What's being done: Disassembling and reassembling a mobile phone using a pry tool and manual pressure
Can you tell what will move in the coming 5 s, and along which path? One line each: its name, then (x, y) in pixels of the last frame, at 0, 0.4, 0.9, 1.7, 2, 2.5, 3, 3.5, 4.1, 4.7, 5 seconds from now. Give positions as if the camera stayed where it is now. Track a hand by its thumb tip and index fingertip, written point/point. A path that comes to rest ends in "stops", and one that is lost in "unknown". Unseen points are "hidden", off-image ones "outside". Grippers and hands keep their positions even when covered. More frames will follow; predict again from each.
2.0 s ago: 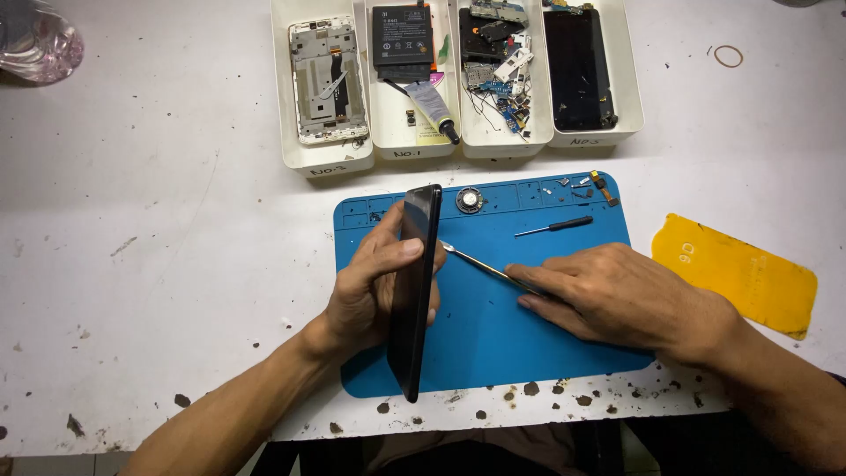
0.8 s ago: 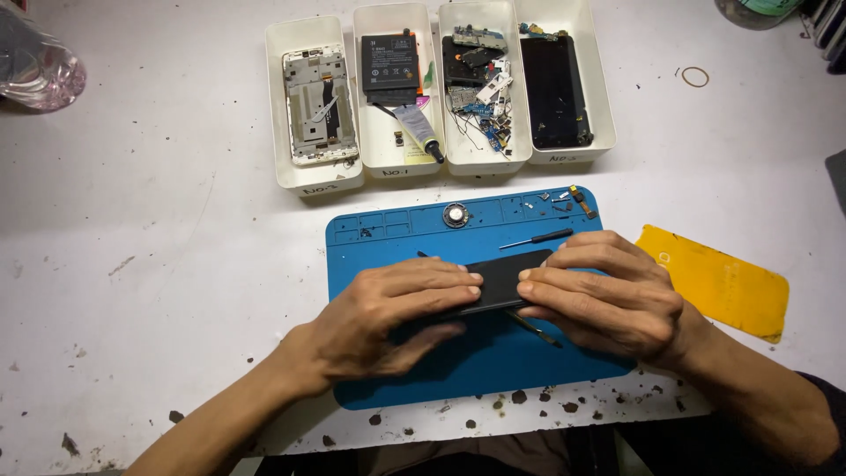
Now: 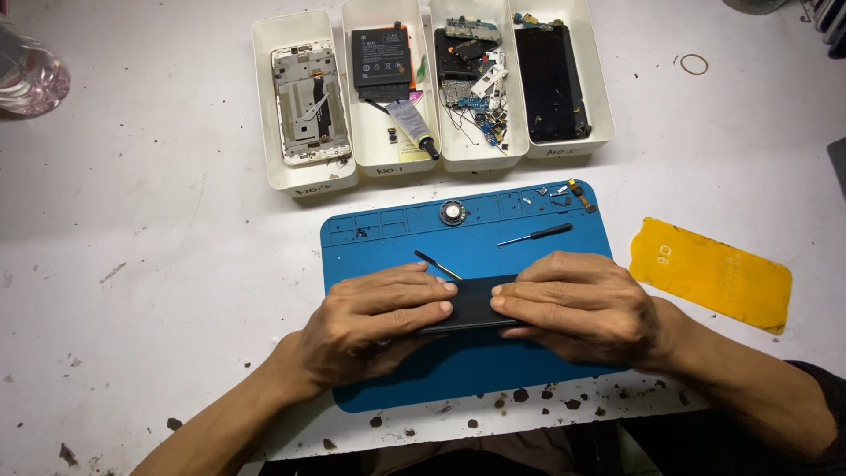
left hand: (428, 329)/(450, 310) (439, 333)/(457, 316) (416, 320)/(434, 303) (415, 323)/(431, 305) (418, 320)/(431, 303) (427, 326)/(440, 310) (427, 328)/(439, 310) (425, 324)/(435, 308) (417, 315)/(438, 306) stops
right hand: (505, 326)/(497, 300) (498, 339)/(485, 307) (527, 320)/(519, 271) (538, 329)/(519, 282) (539, 328)/(519, 286) (522, 330)/(505, 295) (533, 342)/(508, 291) (539, 340)/(511, 290) (530, 315)/(491, 281) (527, 322)/(488, 279) (520, 313)/(484, 281)

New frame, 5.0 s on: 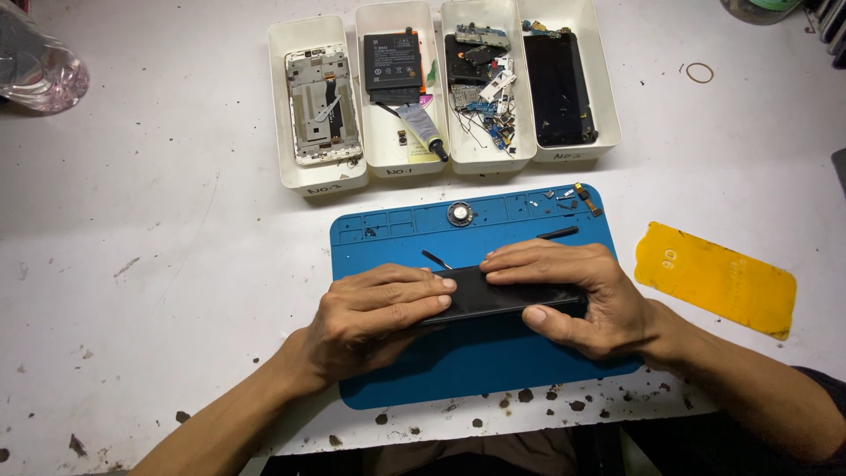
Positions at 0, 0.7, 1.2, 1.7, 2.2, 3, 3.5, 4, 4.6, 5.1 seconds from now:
black smartphone: (484, 292) (476, 299) (484, 292) (491, 278) (491, 275) (490, 275) (490, 279) (487, 288) stops
left hand: (429, 314)/(448, 304) (440, 319)/(451, 303) (431, 316)/(433, 296) (408, 296)/(417, 294) (411, 294)/(421, 295) (408, 296)/(394, 287) (401, 292)/(416, 281) (409, 284)/(428, 282) (409, 285)/(428, 279) (415, 285)/(435, 275)
right hand: (526, 312)/(491, 280) (513, 311)/(489, 293) (522, 298)/(500, 284) (532, 291)/(509, 277) (536, 286)/(509, 275) (546, 279)/(517, 269) (530, 293)/(510, 276) (526, 299)/(502, 290) (527, 299)/(506, 290) (531, 305)/(513, 283)

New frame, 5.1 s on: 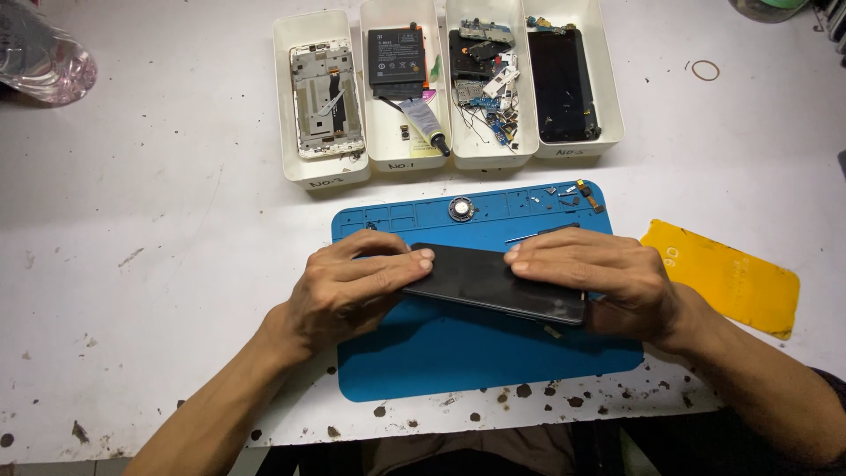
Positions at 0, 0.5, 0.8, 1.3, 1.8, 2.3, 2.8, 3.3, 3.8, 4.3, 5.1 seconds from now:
black smartphone: (489, 283) (495, 275) (495, 271) (503, 286) (505, 279) (509, 286) (503, 286) (499, 279) (492, 270) (475, 255) (409, 284)
left hand: (416, 277)/(435, 268) (482, 322)/(510, 307) (490, 320)/(507, 311) (468, 302)/(486, 305) (469, 309)/(490, 309) (470, 316)/(482, 313) (462, 318)/(465, 311) (449, 303)/(468, 291) (452, 292)/(465, 281) (420, 250)/(413, 188) (397, 213)/(418, 219)
right hand: (531, 299)/(513, 276) (567, 329)/(523, 286) (560, 332)/(517, 289) (526, 318)/(497, 292) (524, 310)/(493, 285) (514, 298)/(492, 269) (523, 280)/(502, 261) (529, 276)/(512, 250) (528, 269)/(516, 259) (530, 261)/(516, 259) (523, 297)/(512, 283)

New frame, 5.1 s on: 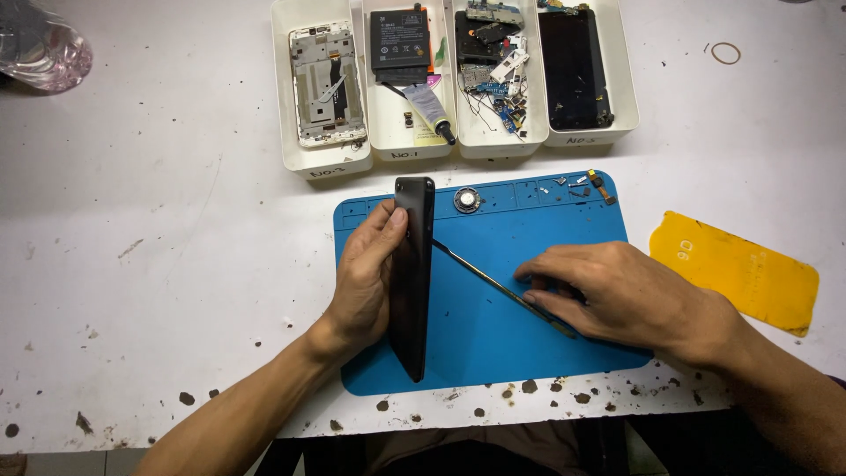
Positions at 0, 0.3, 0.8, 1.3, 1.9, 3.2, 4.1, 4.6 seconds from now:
black smartphone: (412, 278) (407, 287) (384, 276) (380, 264) (407, 255) (431, 266) (439, 262) (440, 259)
left hand: (400, 204)/(422, 210) (399, 218)/(432, 221) (357, 203)/(434, 205) (366, 220)/(410, 210) (375, 204)/(446, 187) (447, 245)/(467, 211) (402, 213)/(403, 171) (425, 234)/(407, 166)
right hand: (530, 292)/(518, 277) (524, 294)/(514, 279) (530, 293)/(517, 273) (602, 274)/(583, 250) (575, 295)/(591, 301) (568, 253)/(554, 221) (482, 324)/(500, 332) (485, 315)/(506, 323)

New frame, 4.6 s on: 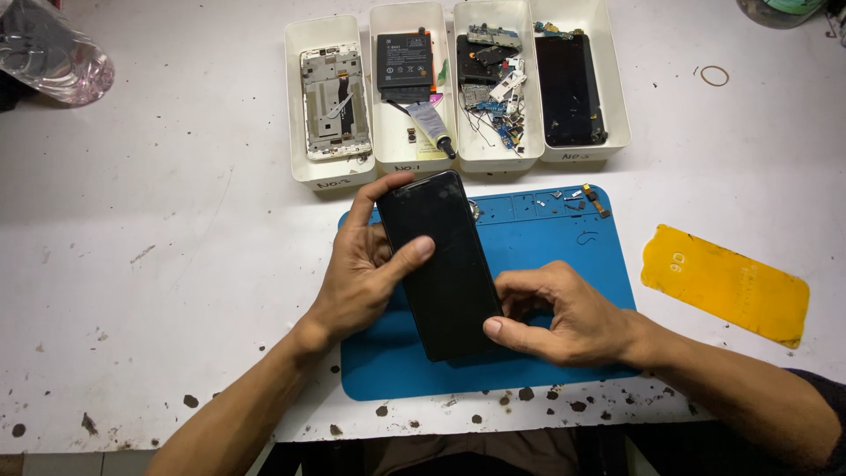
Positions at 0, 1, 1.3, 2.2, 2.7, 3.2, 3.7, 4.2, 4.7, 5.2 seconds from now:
black smartphone: (440, 267) (436, 264) (439, 257) (383, 275) (377, 283) (361, 283) (383, 280) (384, 291) (371, 294) (367, 288)
metal pry tool: hidden hidden hidden (491, 296) (490, 291) (494, 296) (494, 296) (495, 295) (515, 266) (529, 255)
left hand: (425, 244)/(409, 179) (364, 188)/(392, 174) (381, 208)/(408, 195) (355, 192)/(391, 227) (358, 194)/(391, 221) (370, 204)/(384, 229) (371, 214)/(387, 238) (406, 272)/(401, 224) (385, 280)/(404, 222) (352, 237)/(390, 209)
right hand: (482, 322)/(503, 330) (489, 318)/(495, 327) (489, 318)/(484, 321) (498, 304)/(501, 299) (495, 299)/(501, 291) (529, 313)/(515, 298) (520, 285)/(514, 265) (500, 301)/(503, 296) (522, 257)/(516, 265) (545, 253)/(510, 258)

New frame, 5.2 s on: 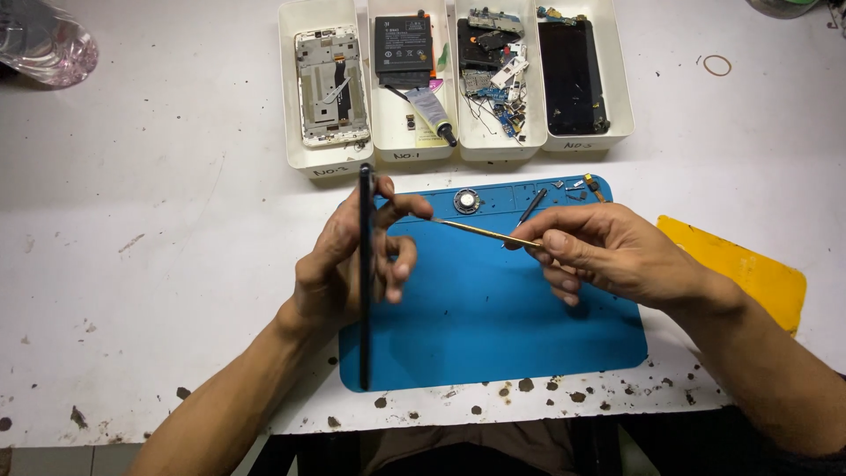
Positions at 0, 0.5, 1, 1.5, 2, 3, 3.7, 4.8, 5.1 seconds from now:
black smartphone: (366, 278) (403, 265) (416, 295) (445, 280) (459, 270) (444, 286) (447, 315) (436, 310) (436, 310)
metal pry tool: (531, 245) (533, 218) (529, 237) (514, 296) (525, 289) (515, 345) (610, 238) (590, 281) (633, 258)
left hand: (351, 225)/(389, 197) (399, 219)/(403, 146) (368, 205)/(413, 205) (382, 220)/(402, 218) (403, 227)/(424, 229) (437, 268)/(416, 209) (452, 279)/(460, 208) (457, 326)/(471, 206) (438, 327)/(468, 224)
right hand: (547, 243)/(511, 247) (559, 244)/(534, 238) (550, 265)/(530, 264) (477, 345)/(479, 294) (493, 308)/(486, 282) (476, 369)/(464, 295) (577, 255)/(513, 250) (512, 299)/(504, 273) (568, 261)/(531, 257)

